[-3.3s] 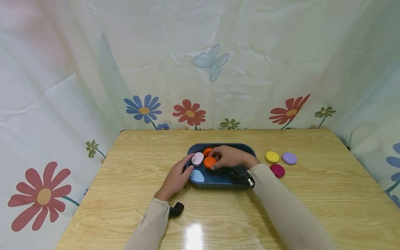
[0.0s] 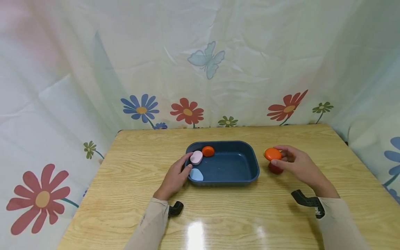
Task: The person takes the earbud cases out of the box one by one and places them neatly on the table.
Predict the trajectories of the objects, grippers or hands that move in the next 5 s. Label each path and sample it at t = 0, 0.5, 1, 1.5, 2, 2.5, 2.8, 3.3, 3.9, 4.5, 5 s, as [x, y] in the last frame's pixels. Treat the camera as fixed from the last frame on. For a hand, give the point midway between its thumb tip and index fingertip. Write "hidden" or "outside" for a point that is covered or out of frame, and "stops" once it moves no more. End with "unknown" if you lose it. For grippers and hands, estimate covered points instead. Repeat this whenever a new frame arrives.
round orange earbud case: [273, 154] [286, 154] [292, 159] [294, 165] [293, 166] stops
right hand: [282, 154] [295, 155] [301, 159] [302, 164] [302, 165] [304, 162] [305, 156] [292, 151] [262, 143] [230, 149] [215, 160]

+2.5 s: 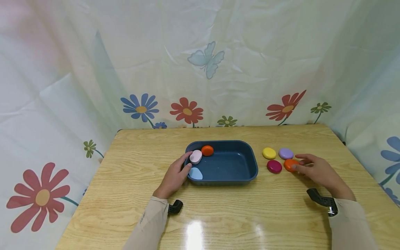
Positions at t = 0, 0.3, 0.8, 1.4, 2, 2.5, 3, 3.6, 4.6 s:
right hand: [302, 161] [303, 156] [291, 150] [260, 143] [229, 148] [214, 159] [207, 169] [206, 173] [209, 171]

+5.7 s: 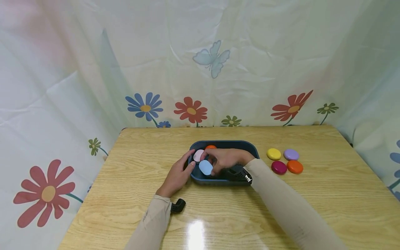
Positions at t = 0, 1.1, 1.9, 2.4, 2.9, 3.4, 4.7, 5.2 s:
light blue earbud case: [206, 167] [219, 152] [240, 150] [255, 156] [268, 162] [281, 168] [285, 179] [284, 179]
right hand: [215, 168] [227, 153] [248, 150] [261, 154] [275, 161] [288, 166] [291, 179] [289, 181]

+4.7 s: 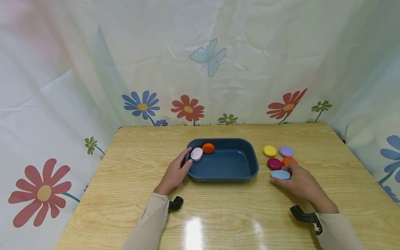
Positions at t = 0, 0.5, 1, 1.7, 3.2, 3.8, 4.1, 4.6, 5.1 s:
right hand: [286, 176] [284, 177] [285, 177] [290, 165] [222, 148] [208, 151] [204, 153] [204, 158] [203, 157]

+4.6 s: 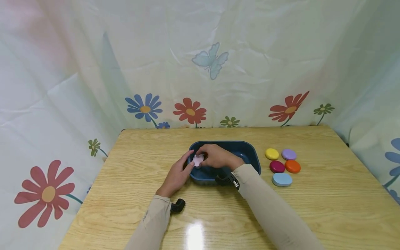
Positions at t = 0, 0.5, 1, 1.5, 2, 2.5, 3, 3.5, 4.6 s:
pale pink earbud case: [198, 160] [198, 161] [198, 161] [198, 160] [199, 159] [207, 156] [213, 153] [221, 152] [239, 151]
right hand: [206, 160] [205, 160] [205, 163] [205, 162] [206, 160] [213, 158] [219, 156] [228, 154] [247, 151]

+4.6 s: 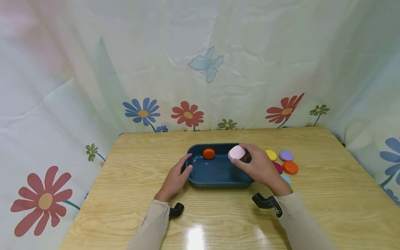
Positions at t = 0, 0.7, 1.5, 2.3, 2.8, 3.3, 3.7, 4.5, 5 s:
pale pink earbud case: [236, 153] [255, 154] [271, 156] [285, 158] [297, 169] [301, 174] [302, 175] stops
right hand: [244, 153] [264, 154] [277, 157] [293, 160] [304, 169] [309, 175] [311, 177] [307, 181] [307, 183]

